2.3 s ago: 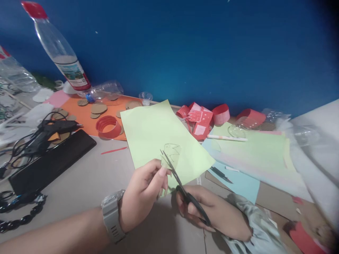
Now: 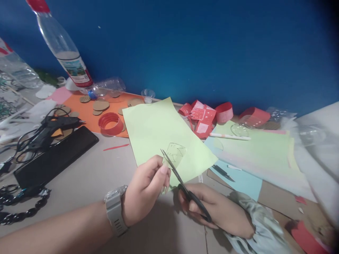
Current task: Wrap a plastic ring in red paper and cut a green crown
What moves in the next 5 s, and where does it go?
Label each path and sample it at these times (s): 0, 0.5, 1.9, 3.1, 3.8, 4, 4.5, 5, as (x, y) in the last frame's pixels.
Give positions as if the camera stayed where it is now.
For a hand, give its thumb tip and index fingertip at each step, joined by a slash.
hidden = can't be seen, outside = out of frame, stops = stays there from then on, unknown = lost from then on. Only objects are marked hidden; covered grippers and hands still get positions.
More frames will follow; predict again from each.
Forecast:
small green paper piece with zigzag drawing: (175, 155) (176, 154) (177, 156) (174, 154) (173, 153) (173, 154) (170, 150) (154, 139)
left hand: (166, 163)/(165, 180) (167, 163)/(163, 178) (165, 162)/(161, 180) (167, 163)/(165, 181) (168, 165)/(165, 183) (167, 165)/(166, 181) (165, 161)/(169, 174) (151, 149)/(157, 157)
right hand: (185, 204)/(186, 211) (188, 203)/(188, 208) (187, 204)/(186, 210) (187, 201)/(186, 209) (188, 204)/(186, 209) (187, 202)/(186, 209) (192, 205)/(182, 211) (189, 213)/(184, 214)

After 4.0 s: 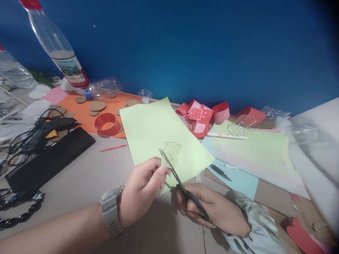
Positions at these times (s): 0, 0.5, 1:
small green paper piece with zigzag drawing: (171, 154) (167, 150) (150, 139)
left hand: (164, 165)/(164, 181) (162, 161)/(166, 175) (148, 149)/(154, 158)
right hand: (184, 203)/(183, 209) (189, 206)/(180, 211) (186, 214)/(182, 214)

